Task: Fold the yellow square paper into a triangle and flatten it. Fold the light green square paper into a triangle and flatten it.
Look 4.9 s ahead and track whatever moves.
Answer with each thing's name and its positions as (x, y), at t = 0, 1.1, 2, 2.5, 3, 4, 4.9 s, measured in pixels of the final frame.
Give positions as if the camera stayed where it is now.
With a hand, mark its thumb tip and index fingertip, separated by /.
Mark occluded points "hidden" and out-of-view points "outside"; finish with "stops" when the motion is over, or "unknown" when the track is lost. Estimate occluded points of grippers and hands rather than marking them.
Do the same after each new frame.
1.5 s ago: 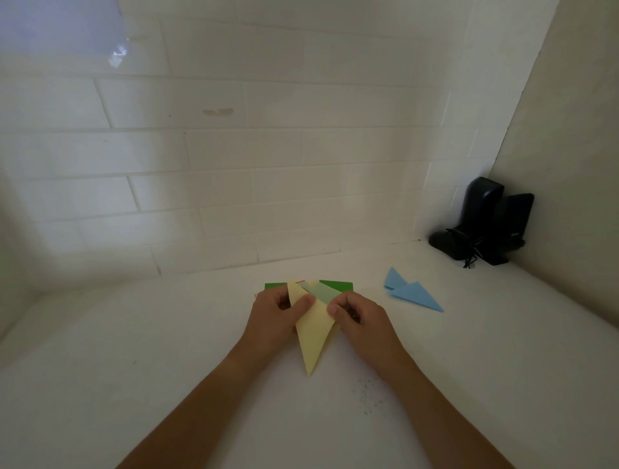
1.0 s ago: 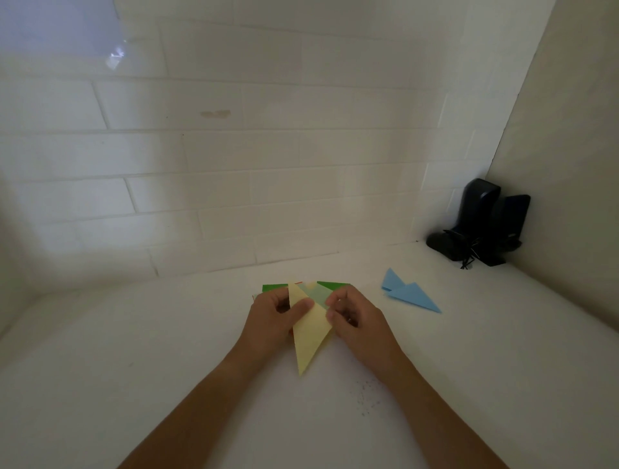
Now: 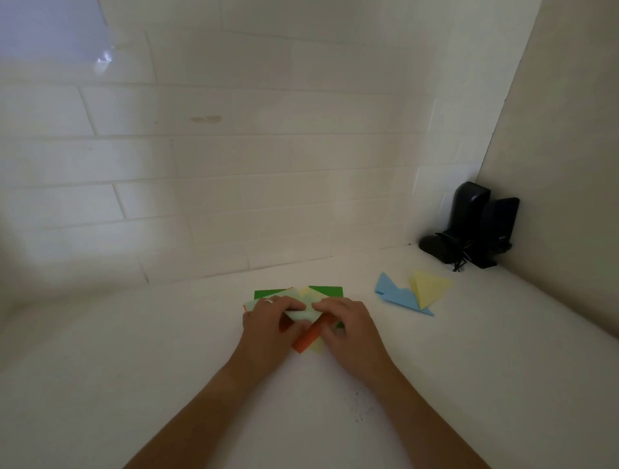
light green square paper: (302, 308) (312, 318) (303, 329) (311, 342) (305, 325) (302, 332) (304, 332)
left hand: (311, 320)/(305, 309) (293, 300)/(298, 314) (304, 294)/(315, 306) (320, 320)/(321, 328) (309, 313)/(310, 297) (310, 309)/(320, 302) (309, 310)/(321, 303)
right hand: (323, 324)/(313, 306) (326, 307)/(321, 293) (323, 320)/(307, 307) (313, 315)/(311, 304) (320, 311)/(322, 315) (323, 305)/(324, 317) (329, 300)/(330, 318)

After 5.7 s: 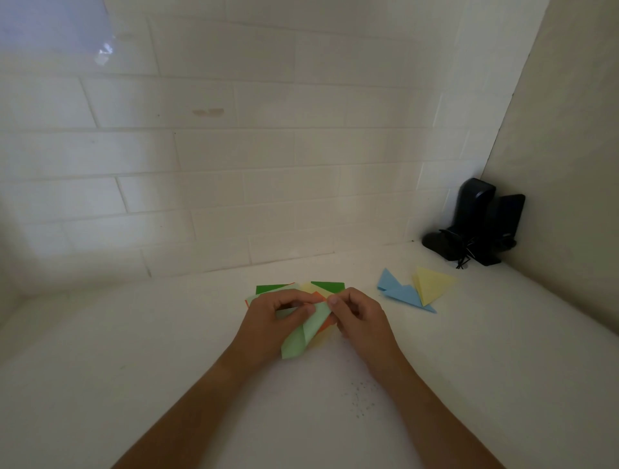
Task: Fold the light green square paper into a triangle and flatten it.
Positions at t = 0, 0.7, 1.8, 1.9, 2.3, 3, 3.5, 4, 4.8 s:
light green square paper: (306, 329) (305, 327) (316, 323) (314, 323) (317, 337) (316, 339) (321, 325) (322, 322) (318, 317)
left hand: (309, 306)/(320, 301) (310, 304)/(319, 298) (311, 306)/(313, 294) (308, 305)/(313, 287) (311, 307)/(317, 295) (308, 300)/(310, 311) (312, 309)/(308, 300) stops
right hand: (332, 296)/(331, 313) (327, 299)/(332, 316) (325, 302)/(331, 320) (321, 304)/(335, 324) (323, 308)/(336, 326) (311, 316)/(320, 328) (320, 307)/(327, 323) stops

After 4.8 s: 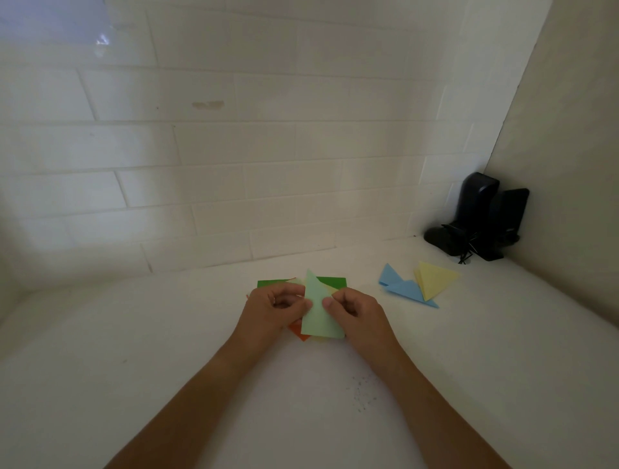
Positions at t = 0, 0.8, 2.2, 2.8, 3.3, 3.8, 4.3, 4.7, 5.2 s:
light green square paper: (319, 312) (323, 335) (319, 333) (315, 327) (309, 320) (309, 328) (319, 340) (312, 326) (321, 327)
left hand: (307, 302)/(308, 294) (310, 298)/(310, 307) (311, 294)/(297, 318) (317, 295)/(304, 309) (306, 295)/(309, 296) (306, 293)/(303, 305) (309, 294)/(308, 309) (294, 285)/(294, 304) (311, 305)/(312, 303)
right hand: (324, 298)/(329, 313) (317, 308)/(324, 321) (318, 305)/(323, 318) (321, 303)/(327, 316) (320, 301)/(326, 316) (317, 308)/(325, 321) (318, 311)/(323, 322) (320, 305)/(326, 319) (324, 303)/(321, 307)

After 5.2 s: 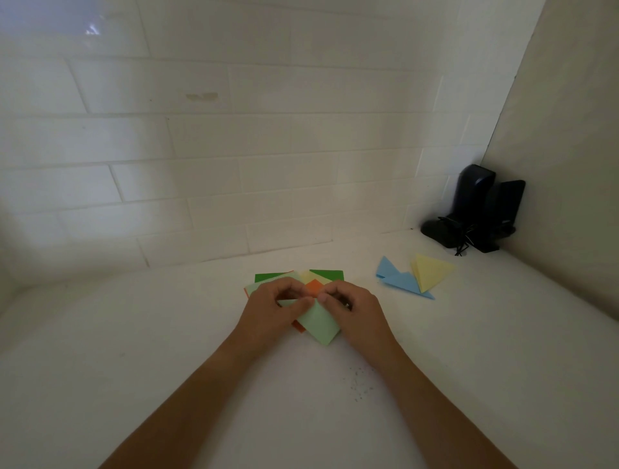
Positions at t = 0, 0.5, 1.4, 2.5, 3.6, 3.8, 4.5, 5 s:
light green square paper: (318, 319) (321, 295) (316, 290) (315, 302) (309, 319) (313, 322) (313, 321) (305, 311)
left hand: (308, 298)/(309, 296) (302, 299)/(301, 300) (302, 288)/(301, 291) (303, 288)/(292, 283) (306, 289)/(306, 300) (309, 291)/(308, 301) (306, 290)/(307, 302) (301, 283)/(302, 297)
right hand: (321, 295)/(318, 300) (322, 301)/(326, 280) (325, 291)/(329, 290) (339, 298)/(324, 287) (313, 300)/(315, 311) (314, 296)/(314, 305) (316, 299)/(319, 308) (319, 296)/(323, 310)

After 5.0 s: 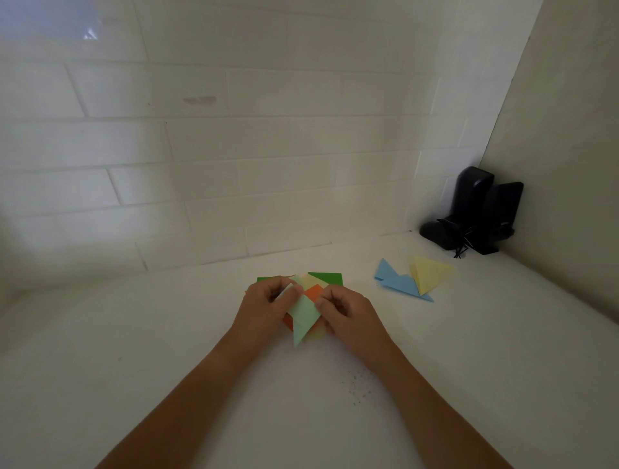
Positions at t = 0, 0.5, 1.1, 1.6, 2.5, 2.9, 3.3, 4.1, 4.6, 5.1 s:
light green square paper: (303, 314) (305, 313) (316, 316) (315, 321) (311, 315) (323, 309) (319, 295) (322, 295) (316, 292) (312, 290)
left hand: (299, 286)/(300, 300) (300, 286)/(302, 296) (303, 297)/(301, 295) (312, 297)/(310, 297) (298, 287)/(306, 293) (314, 305)/(310, 303) (306, 296)/(307, 297) (313, 306)/(314, 304) (306, 296)/(307, 295) (306, 297)/(304, 283)
right hand: (318, 299)/(322, 313) (315, 297)/(315, 307) (319, 294)/(318, 303) (313, 295)/(311, 304) (315, 298)/(320, 309) (322, 295)/(322, 301) (317, 298)/(315, 297) (316, 301)/(318, 289) (321, 299)/(323, 282) (329, 297)/(328, 287)

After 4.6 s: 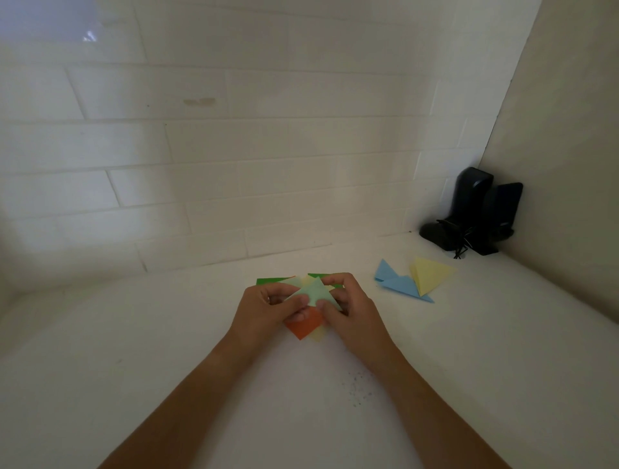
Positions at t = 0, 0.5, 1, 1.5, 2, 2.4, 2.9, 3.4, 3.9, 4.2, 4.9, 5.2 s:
light green square paper: (316, 293) (312, 292) (308, 292) (300, 292) (299, 294) (303, 293) (309, 298) (305, 294) (313, 301) (317, 300) (319, 310) (311, 310)
left hand: (306, 297)/(307, 297) (306, 298)/(304, 284) (307, 303)/(303, 286) (288, 286)/(279, 288) (289, 287)/(283, 290) (293, 290)/(281, 297) (310, 294)/(298, 305) (299, 303)/(294, 296) (298, 301)/(297, 298) (307, 306)/(301, 297) (310, 303)/(310, 304) (297, 292)/(297, 289)
right hand: (321, 300)/(323, 284) (329, 298)/(327, 288) (324, 302)/(325, 287) (322, 306)/(318, 288) (326, 305)/(311, 284) (325, 309)/(320, 298) (327, 311)/(315, 304) (315, 309)/(312, 307) (325, 296)/(323, 287) (328, 292)/(327, 286) (324, 293)/(323, 302) (323, 296)/(323, 306)

